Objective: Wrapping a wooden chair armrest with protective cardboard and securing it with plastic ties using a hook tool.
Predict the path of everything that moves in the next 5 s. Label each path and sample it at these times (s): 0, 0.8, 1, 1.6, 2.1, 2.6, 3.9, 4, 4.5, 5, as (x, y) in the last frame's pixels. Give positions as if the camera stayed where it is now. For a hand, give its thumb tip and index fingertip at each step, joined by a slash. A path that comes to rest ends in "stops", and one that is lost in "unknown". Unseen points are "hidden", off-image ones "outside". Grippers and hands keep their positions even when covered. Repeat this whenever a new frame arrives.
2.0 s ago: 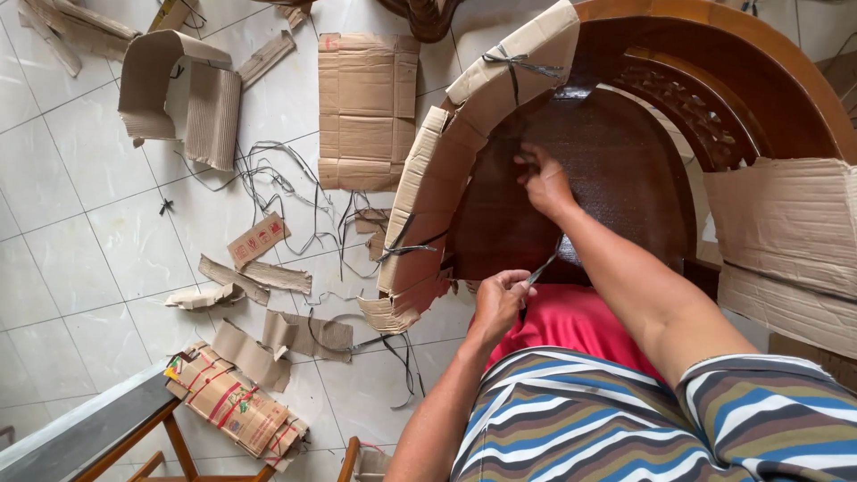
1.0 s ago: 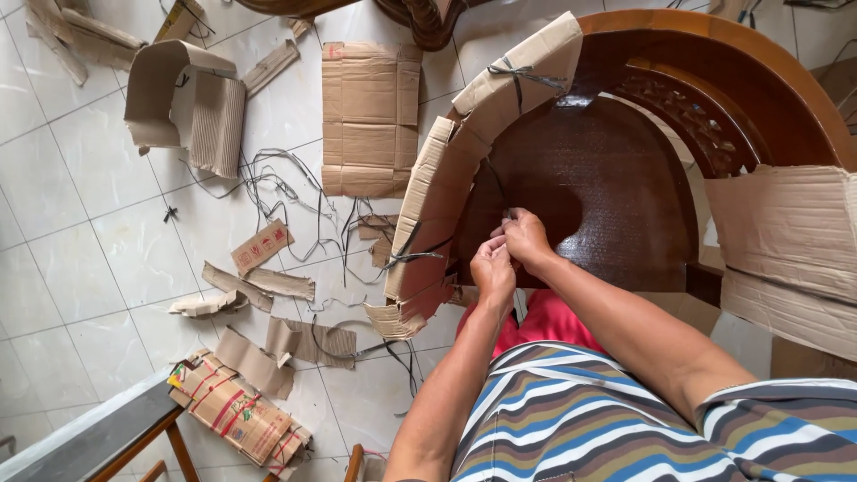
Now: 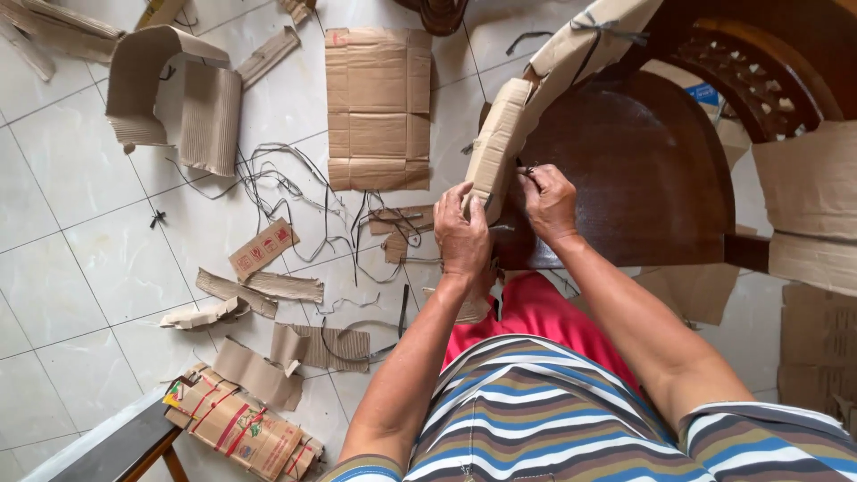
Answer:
dark plastic tie strip: (521, 170) (489, 134) (501, 131) (506, 136) (553, 185) (509, 146) (525, 120) (538, 115) (533, 129) (528, 144)
left hand: (473, 202)/(472, 185) (475, 195)/(464, 180) (477, 194)/(462, 180) (451, 176)/(457, 198) (495, 132)/(508, 157) (457, 108)/(469, 113) (519, 129)/(514, 139) (524, 134)/(519, 139) (522, 159)/(521, 151) (525, 146)/(519, 152)
right hand: (523, 177)/(522, 176) (500, 142)/(498, 137) (505, 137)/(517, 135) (496, 135)/(528, 131) (515, 152)/(549, 140) (515, 147)/(539, 144) (567, 100)/(554, 113) (562, 102)/(552, 116) (524, 102)/(521, 112) (536, 124)/(527, 129)

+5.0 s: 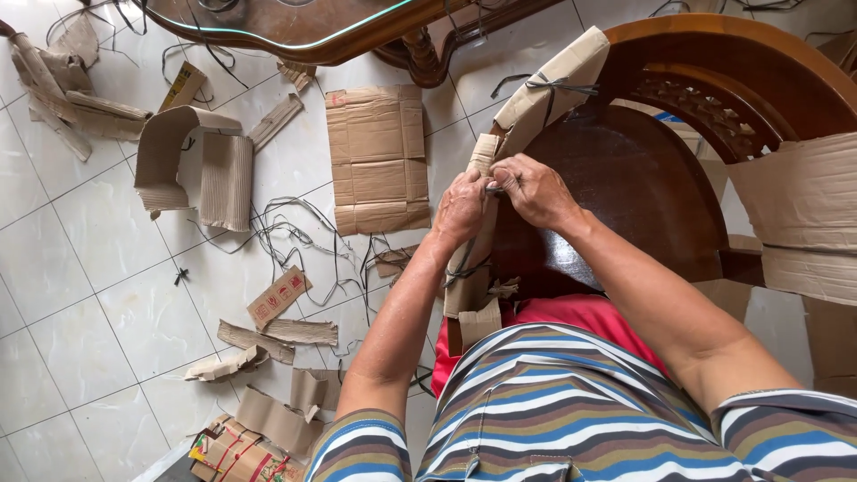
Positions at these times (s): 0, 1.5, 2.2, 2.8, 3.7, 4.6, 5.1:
dark plastic tie strip: (493, 183) (471, 181) (472, 181) (477, 172) (513, 197) (474, 186) (473, 193)
left hand: (493, 185)/(490, 190) (470, 156)/(475, 178) (471, 183)/(475, 171) (471, 181)/(460, 169) (480, 169)/(482, 170) (475, 182)/(481, 200) (464, 178)/(474, 201)
right hand: (493, 168)/(489, 172) (472, 195)/(475, 177) (478, 184)/(480, 190) (491, 176)/(491, 159) (542, 193)/(535, 197) (485, 199)/(478, 176) (478, 200)/(478, 191)

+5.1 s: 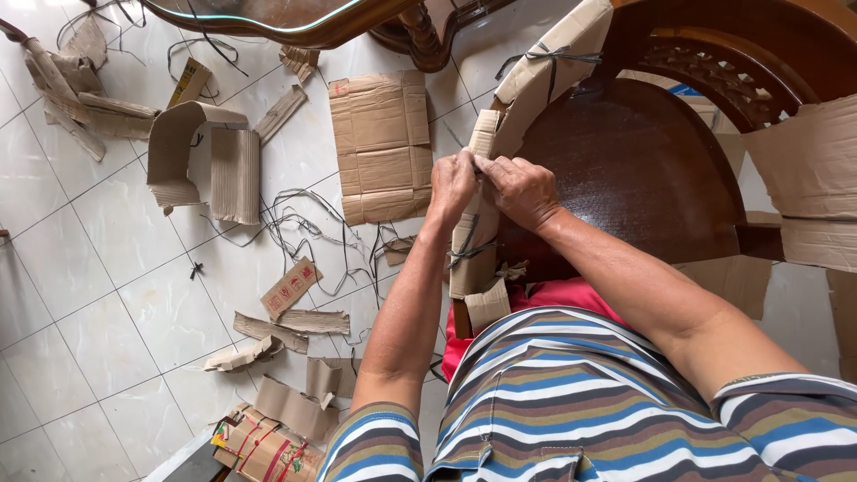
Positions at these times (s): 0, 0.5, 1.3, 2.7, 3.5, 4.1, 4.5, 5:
left hand: (467, 152)/(479, 177) (464, 166)/(463, 154) (436, 189)/(437, 185) (480, 163)/(478, 168) (468, 156)/(470, 161) (465, 152)/(468, 161) (467, 169)/(445, 140) (465, 168)/(461, 160)
right hand: (483, 174)/(483, 165) (486, 172)/(486, 177) (508, 167)/(513, 174) (495, 147)/(491, 133) (488, 161)/(494, 168) (468, 172)/(471, 163) (472, 168)/(476, 168) (475, 164)/(474, 167)

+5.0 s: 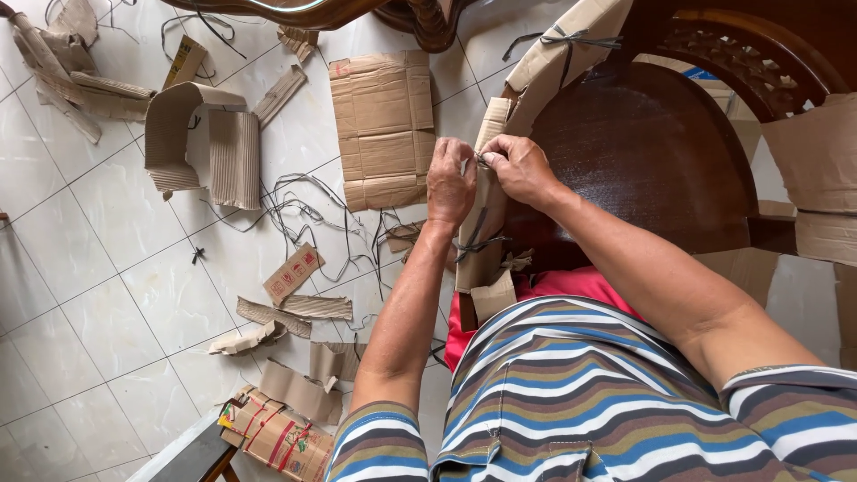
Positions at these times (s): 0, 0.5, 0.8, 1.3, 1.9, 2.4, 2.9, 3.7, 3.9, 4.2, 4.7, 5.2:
dark plastic tie strip: (479, 159) (478, 156) (478, 155) (492, 145) (485, 168) stops
small corrugated cardboard strip: (493, 295) (493, 295) (493, 295) (493, 295) (493, 295) (497, 338) (468, 362) (488, 348) stops
left hand: (471, 159)/(468, 151) (481, 163)/(478, 161) (480, 164)/(478, 162) (471, 169)/(464, 170) (470, 240)/(459, 231) (475, 307)/(466, 315) (446, 316)/(442, 308) (480, 294)/(461, 296) stops
right hand: (483, 155)/(481, 158) (485, 153)/(480, 155) (484, 154)/(481, 155) (502, 155)/(503, 161) (572, 221)/(573, 217) (501, 302)/(502, 319) (476, 321)/(481, 338) (479, 319)/(476, 313) (473, 332)/(475, 318) (468, 346)/(485, 304) (491, 337)/(489, 316) (556, 337)/(552, 327)

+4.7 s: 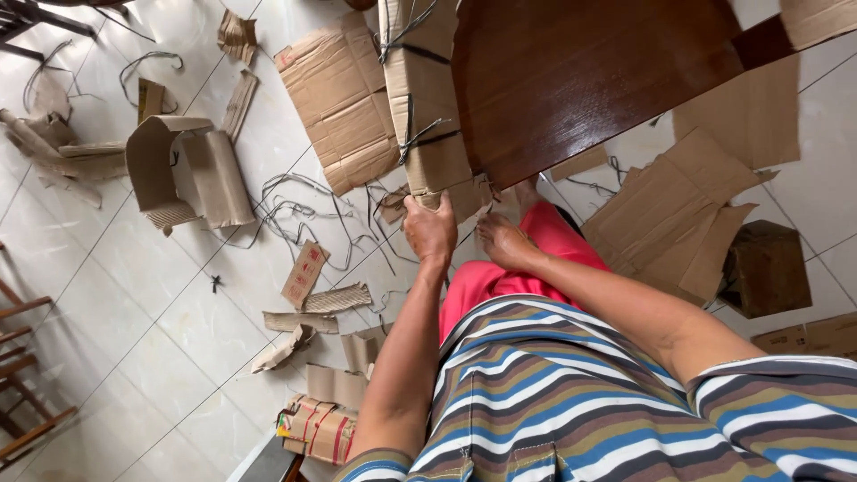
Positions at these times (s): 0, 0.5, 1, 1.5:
right hand: (482, 241)/(477, 223) (557, 226)/(552, 220) (573, 235)/(571, 231) (572, 233)/(570, 229)

